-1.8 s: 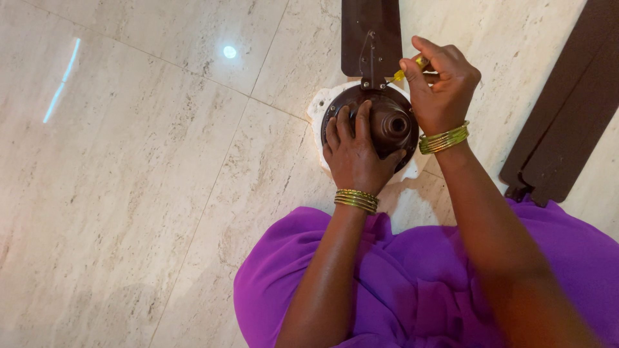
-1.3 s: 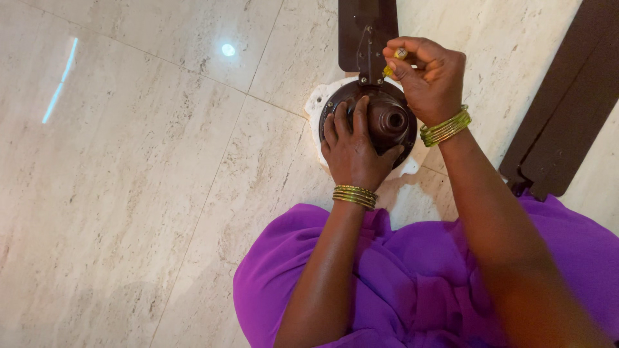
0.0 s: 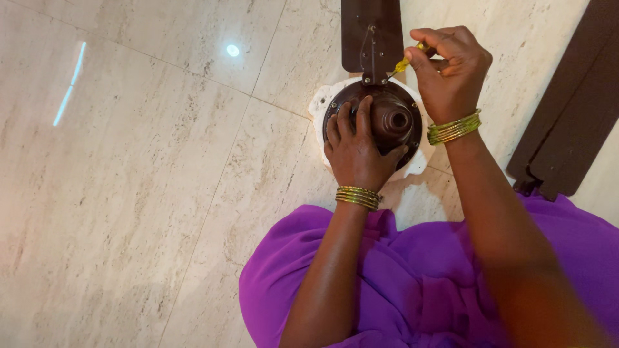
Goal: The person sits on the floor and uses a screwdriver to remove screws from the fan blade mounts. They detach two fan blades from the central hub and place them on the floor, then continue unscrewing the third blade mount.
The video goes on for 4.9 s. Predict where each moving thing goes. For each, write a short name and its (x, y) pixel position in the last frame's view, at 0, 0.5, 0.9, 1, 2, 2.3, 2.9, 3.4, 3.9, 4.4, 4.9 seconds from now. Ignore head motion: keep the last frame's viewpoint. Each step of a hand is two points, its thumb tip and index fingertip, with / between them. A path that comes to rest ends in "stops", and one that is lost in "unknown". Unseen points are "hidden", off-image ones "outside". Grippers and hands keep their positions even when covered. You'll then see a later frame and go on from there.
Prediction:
yellow-handled screwdriver: (404, 64) (402, 63) (399, 62) (400, 64) (400, 65) (398, 63) (408, 54) (419, 49) (413, 55) (414, 53) (411, 49)
small metal screw: (384, 81) (383, 82) (383, 81) (383, 81) (382, 80) (383, 80) (375, 75) (375, 75) (375, 67) stops
left hand: (403, 151)/(367, 98) (401, 152)/(366, 98) (402, 152)/(365, 98) (402, 152)/(365, 98) (402, 152)/(365, 98) (402, 152)/(365, 98) (404, 152)/(365, 96) (400, 137)/(360, 81) (403, 135)/(363, 80) stops
right hand: (407, 47)/(414, 27) (406, 50)/(413, 31) (409, 56)/(410, 36) (404, 48)/(410, 34) (401, 51)/(411, 35) (405, 58)/(410, 35) (427, 29)/(428, 17) (389, 50)/(398, 45) (388, 63)/(392, 53) stops

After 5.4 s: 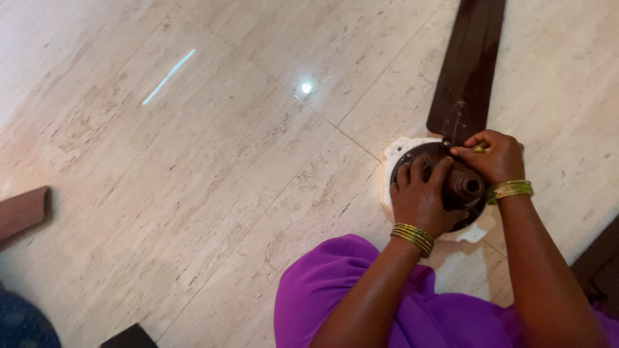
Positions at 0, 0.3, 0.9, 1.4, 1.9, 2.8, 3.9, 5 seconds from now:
yellow-handled screwdriver: (480, 148) (479, 159) (475, 160) (478, 162) (482, 162) (472, 265) (463, 268) (502, 151)
small metal screw: (458, 148) (463, 157) (463, 159) (462, 158) (461, 159) (460, 260) (434, 253) (434, 253)
right hand: (455, 152)/(471, 148) (458, 162)/(466, 158) (453, 162)/(465, 163) (455, 162)/(472, 166) (456, 162)/(473, 163) (461, 264)/(459, 255) (451, 259)/(449, 254) (454, 149)/(457, 146)

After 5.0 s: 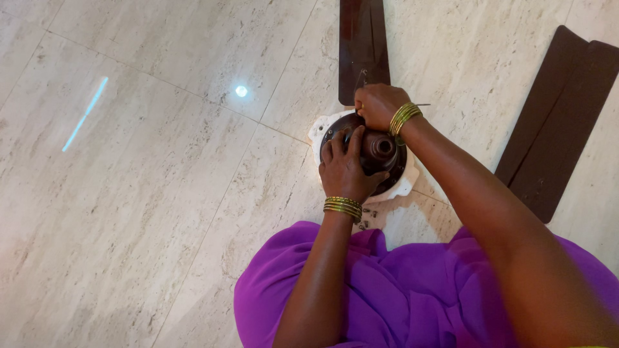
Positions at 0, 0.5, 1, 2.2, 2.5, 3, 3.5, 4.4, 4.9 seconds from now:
yellow-handled screwdriver: (399, 103) (398, 105) (450, 181) (439, 198) (438, 192) (438, 187) (431, 190) (425, 190) (420, 189)
brown fan blade: (364, 45) (364, 45) (364, 45) (399, 33) (395, 30) (339, 29) (269, 121) (243, 165) (237, 151)
small metal screw: (359, 111) (356, 108) (432, 177) (441, 201) (440, 192) (440, 190) (434, 200) (424, 200) (419, 200)
left hand: (386, 179)/(360, 127) (386, 180)/(360, 129) (386, 177)/(362, 123) (349, 73)/(324, 69) (355, 83)/(334, 79) (295, 78)/(291, 95) (270, 149)/(274, 151) (300, 159)/(290, 164) (301, 152)/(301, 157)
right hand: (360, 113)/(363, 110) (354, 110)/(368, 114) (431, 175)/(437, 176) (427, 193)/(435, 190) (425, 187)/(433, 185) (426, 185)/(433, 182) (422, 189)/(428, 185) (412, 190)/(420, 188) (408, 191)/(417, 188)

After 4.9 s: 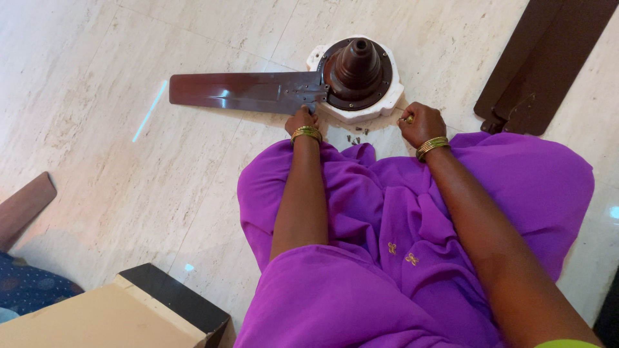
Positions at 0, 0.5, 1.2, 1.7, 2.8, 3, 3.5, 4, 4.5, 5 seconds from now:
yellow-handled screwdriver: (409, 119) (411, 119) (407, 121) (405, 121) (403, 122) (403, 121) (401, 124) stops
brown fan blade: (247, 92) (252, 88) (247, 141) (243, 136) (243, 136) (243, 136) (238, 137) (233, 138) (236, 140) (236, 145)
small metal screw: (399, 119) (403, 119) (399, 122) (397, 122) (395, 123) (396, 123) (394, 126) stops
left hand: (305, 105)/(307, 111) (308, 100)/(305, 102) (303, 106)/(307, 112) (308, 109)/(310, 116) (309, 112)/(295, 95) (303, 133)/(278, 91) (310, 132)/(291, 80) (309, 130)/(296, 79) (310, 133)/(296, 81) (314, 134)/(297, 83)
right hand: (398, 122)/(406, 118) (401, 122)/(408, 119) (398, 124)/(404, 120) (397, 124)/(403, 120) (393, 125)/(400, 121) (394, 125)/(400, 122) (395, 128)/(399, 125) (392, 132)/(397, 128) stops

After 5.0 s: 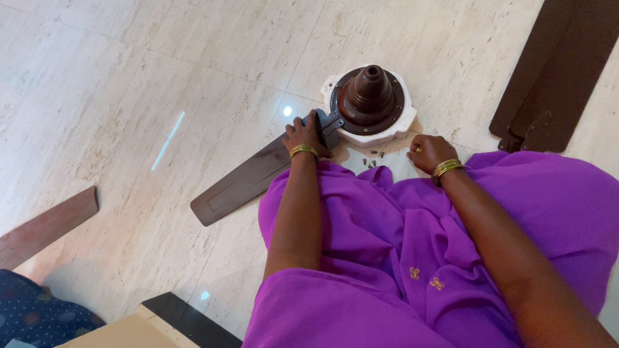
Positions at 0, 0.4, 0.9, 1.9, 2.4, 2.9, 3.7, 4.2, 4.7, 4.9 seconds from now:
yellow-handled screwdriver: (418, 149) (416, 150) (415, 150) (417, 146) (417, 145) (415, 146) (416, 147) (416, 148) (419, 145) (419, 136)
small metal screw: (411, 151) (409, 152) (408, 152) (410, 147) (410, 146) (409, 147) (409, 148) (410, 149) (412, 145) (409, 135)
right hand: (409, 156)/(414, 152) (409, 157)/(413, 153) (408, 157)/(413, 152) (410, 153)/(412, 146) (409, 151)/(413, 145) (408, 153)/(412, 146) (410, 153)/(412, 147) (411, 154)/(413, 148) (415, 148)/(412, 143) (411, 136)/(409, 131)

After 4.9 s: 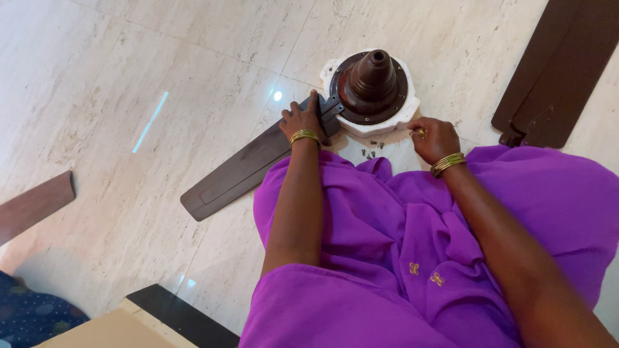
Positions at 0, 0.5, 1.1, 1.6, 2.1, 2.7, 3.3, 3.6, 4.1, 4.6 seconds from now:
yellow-handled screwdriver: (420, 132) (353, 104) (362, 110) (367, 111) (369, 110) (371, 112) (349, 109) (349, 109) (345, 109) (371, 115)
small metal screw: (410, 130) (342, 104) (334, 106) (335, 109) hidden hidden (338, 107) stops
left hand: (329, 146)/(314, 89) (326, 145)/(310, 91) (324, 138)/(311, 91) (324, 138)/(310, 88) (323, 134)/(313, 91) (326, 138)/(312, 89) (323, 135)/(311, 91) (322, 126)/(313, 89) (329, 134)/(315, 94) (326, 139)/(313, 92)
right hand: (412, 132)/(410, 127) (343, 106)/(343, 101) (336, 107)/(334, 105) (340, 109)/(336, 109) (340, 108)/(341, 110) (341, 108)/(343, 109) (343, 111)/(338, 104) (339, 110)/(337, 102) (341, 108)/(339, 106) (341, 109)/(342, 109)

